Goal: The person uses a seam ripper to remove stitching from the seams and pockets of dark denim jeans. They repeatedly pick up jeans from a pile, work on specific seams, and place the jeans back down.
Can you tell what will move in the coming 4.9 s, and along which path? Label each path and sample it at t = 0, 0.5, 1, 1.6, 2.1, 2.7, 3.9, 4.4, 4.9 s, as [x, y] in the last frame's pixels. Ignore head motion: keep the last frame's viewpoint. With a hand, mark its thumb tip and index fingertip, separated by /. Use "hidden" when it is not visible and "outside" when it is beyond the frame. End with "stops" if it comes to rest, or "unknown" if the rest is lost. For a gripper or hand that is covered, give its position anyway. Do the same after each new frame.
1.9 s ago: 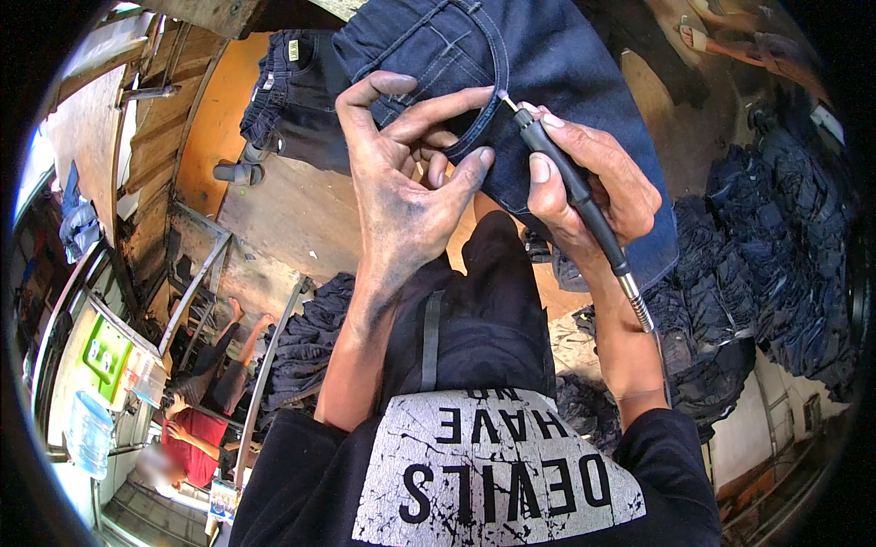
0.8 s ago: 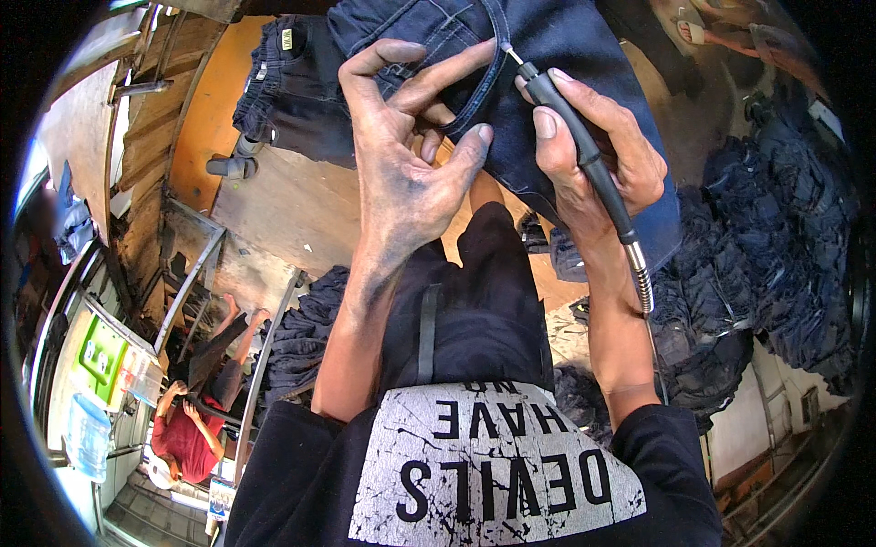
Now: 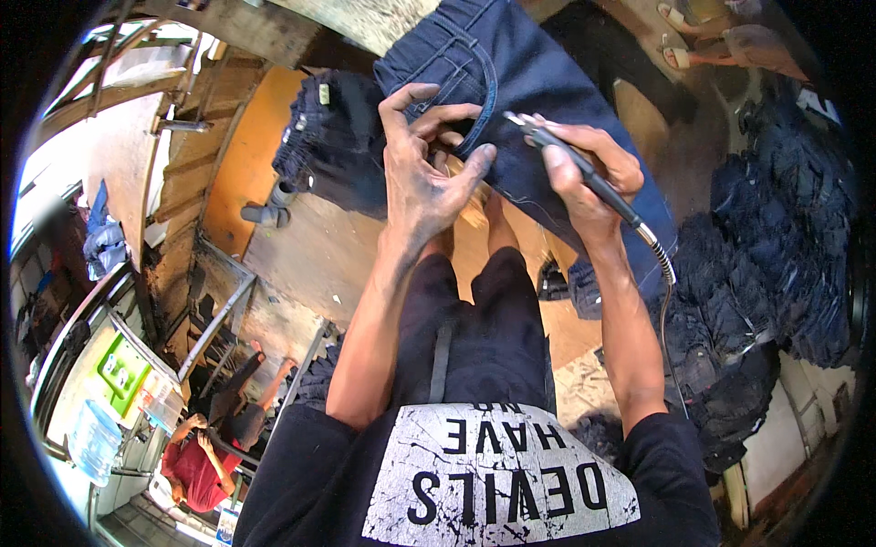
black pen-shaped rotary tool: [589, 175] [632, 218] [635, 281] [624, 287] [625, 281] [629, 276] [629, 279] [626, 279] [632, 272]
dark blue denim shorts: [527, 96] [489, 104] [527, 156] [532, 179] [529, 181] [532, 178] [518, 167] stops
left hand: [478, 145]/[418, 92] [561, 199]/[477, 159] [582, 239]/[556, 220] [577, 246]/[554, 218] [574, 249]/[549, 216] [571, 248]/[543, 216] [542, 226]/[540, 222] stops
right hand: [551, 153]/[554, 132] [604, 185]/[614, 166] [615, 259]/[619, 242] [602, 266]/[605, 250] [604, 263]/[609, 246] [608, 258]/[615, 240] [606, 264]/[611, 245] [603, 264]/[608, 244] [612, 255]/[618, 238]

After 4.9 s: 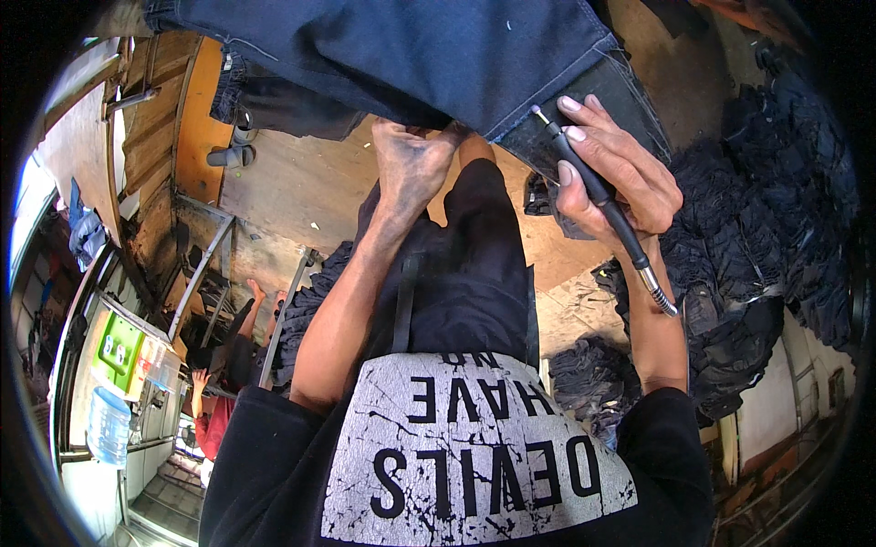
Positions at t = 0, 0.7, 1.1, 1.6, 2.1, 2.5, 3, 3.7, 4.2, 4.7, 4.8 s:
black pen-shaped rotary tool: [593, 187] [608, 177] [615, 165] [625, 157] [598, 182] [579, 202] [599, 194] [585, 59] [601, 80] [679, 305] [664, 313]
dark blue denim shorts: [418, 52] [397, 48] [396, 45] [397, 48] [415, 47] [433, 46] [408, 42] outside outside [600, 154] [602, 176]
right hand: [560, 160]/[566, 133] [575, 146]/[588, 113] [590, 135]/[599, 105] [603, 126]/[614, 95] [577, 152]/[578, 123] [545, 175]/[546, 151] [577, 159]/[584, 131] [584, 5]/outside [603, 48]/[629, 34] [695, 283]/[705, 274] [675, 285]/[681, 278]

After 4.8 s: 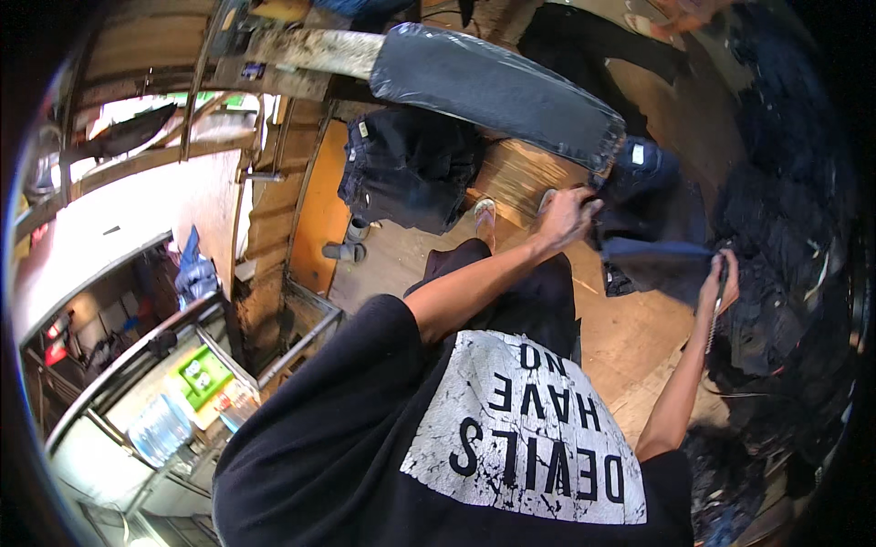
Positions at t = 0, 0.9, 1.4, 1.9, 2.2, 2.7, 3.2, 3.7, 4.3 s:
black pen-shaped rotary tool: [721, 283] [639, 315] [670, 311] [697, 287] [650, 242] [505, 80] [594, 149] [562, 111] [531, 102]
dark blue denim shorts: [654, 226] [367, 141] stops
dark blue denim shorts with Dior label: [632, 241] [632, 241] [667, 220] [658, 236] [629, 204] [538, 117] [520, 98] [470, 54] [447, 46]
left hand: [598, 206]/[596, 197] [477, 236]/[475, 223] [651, 251]/[635, 227] [650, 282]/[650, 271] [611, 249]/[612, 235] [466, 123]/[467, 113] [444, 127]/[449, 113] [463, 82]/[448, 54] [463, 86]/[440, 46]
right hand: [718, 250]/[721, 243] [640, 284]/[647, 282] [669, 290]/[672, 290] [678, 261]/[699, 258] [645, 217]/[658, 205] [489, 61]/[492, 40] [558, 127]/[584, 100] [532, 84]/[528, 78] [507, 89]/[510, 73]

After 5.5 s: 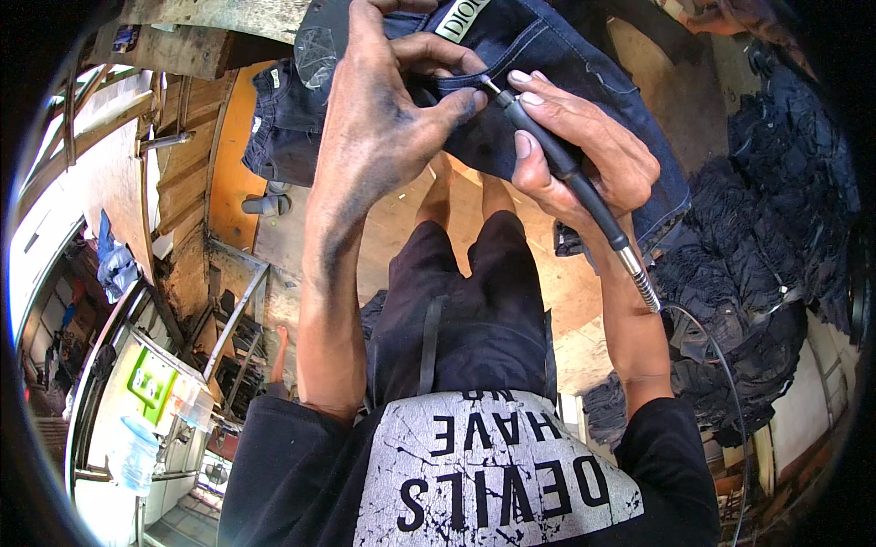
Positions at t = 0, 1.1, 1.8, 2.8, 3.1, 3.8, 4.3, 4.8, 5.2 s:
black pen-shaped rotary tool: [564, 167] [578, 158] [591, 153] [633, 154] [632, 178] [619, 190] [602, 206] [608, 198] [615, 189]
dark blue denim shorts with Dior label: [534, 82] [530, 74] [528, 87] [528, 99] [433, 47] [489, 84] [496, 91] stops
left hand: [479, 93]/[425, 11] [477, 100]/[426, 12] [483, 109]/[435, 14] [487, 107]/[460, 25] outside [587, 22]/[577, 4] [585, 18]/outside stops
right hand: [516, 130]/[527, 98] [542, 125]/[547, 91] [552, 118]/[561, 79] [591, 113]/[610, 83] [606, 136]/[618, 105] [582, 161]/[582, 138] [567, 184]/[562, 161] [570, 171]/[572, 150] [580, 163]/[582, 140]

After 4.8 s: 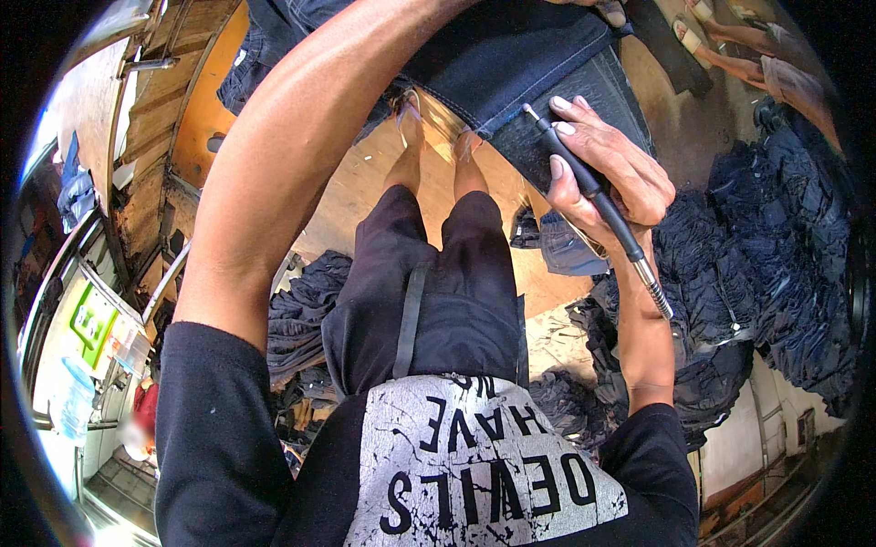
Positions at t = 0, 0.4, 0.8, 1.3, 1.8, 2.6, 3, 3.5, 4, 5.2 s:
black pen-shaped rotary tool: [589, 185] [599, 177] [598, 172] [608, 167] [651, 164] [584, 198] [586, 191] [596, 186] [608, 180] [639, 178]
dark blue denim shorts with Dior label: [493, 57] [496, 56] [493, 54] [493, 57] [462, 49] [460, 55] [459, 53] [460, 52] [461, 54] outside
left hand: [609, 9]/outside [609, 10]/outside [608, 8]/outside [610, 12]/outside outside [467, 129]/[463, 119] [464, 128]/[462, 118] [463, 126]/[461, 118] [463, 126]/[461, 120] [419, 70]/[412, 70]
right hand: [554, 150]/[561, 128] [567, 143]/[575, 120] [568, 139]/[574, 115] [581, 128]/[587, 105] [623, 138]/[640, 116] [557, 164]/[564, 142] [563, 163]/[565, 134] [576, 153]/[577, 124] [590, 147]/[595, 120] [624, 100]/[637, 80]

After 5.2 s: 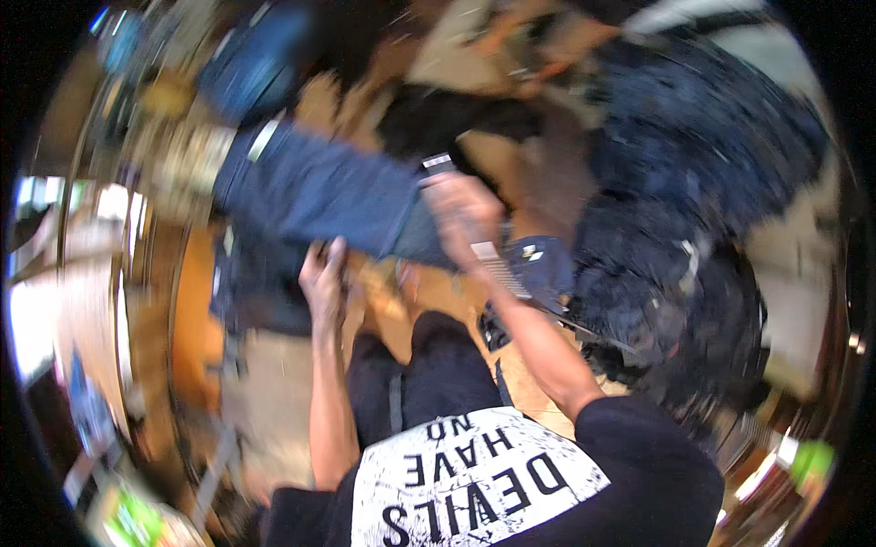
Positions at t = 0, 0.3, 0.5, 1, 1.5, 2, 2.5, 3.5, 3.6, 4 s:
black pen-shaped rotary tool: [465, 222] [464, 207] [476, 211] [502, 232] [563, 169] [427, 233] [434, 212] [365, 225] stops
dark blue denim shorts with Dior label: [328, 191] [353, 201] [371, 195] [388, 207] [466, 222] [358, 202] [350, 199] [336, 189] stops
left hand: [342, 242]/[339, 245] [361, 258]/[358, 268] [276, 217]/[248, 203] [292, 221]/[268, 205] [395, 185]/[371, 181] [337, 212]/[300, 197] [341, 217]/[299, 184] [328, 225]/[283, 195] stops
right hand: [430, 194]/[430, 181] [434, 189]/[445, 177] [453, 200]/[464, 183] [484, 218]/[494, 203] [546, 161]/[554, 148] [396, 235]/[400, 207] [413, 200]/[411, 189] [345, 226]/[334, 212] [346, 224]/[335, 210] [345, 218]/[336, 203]

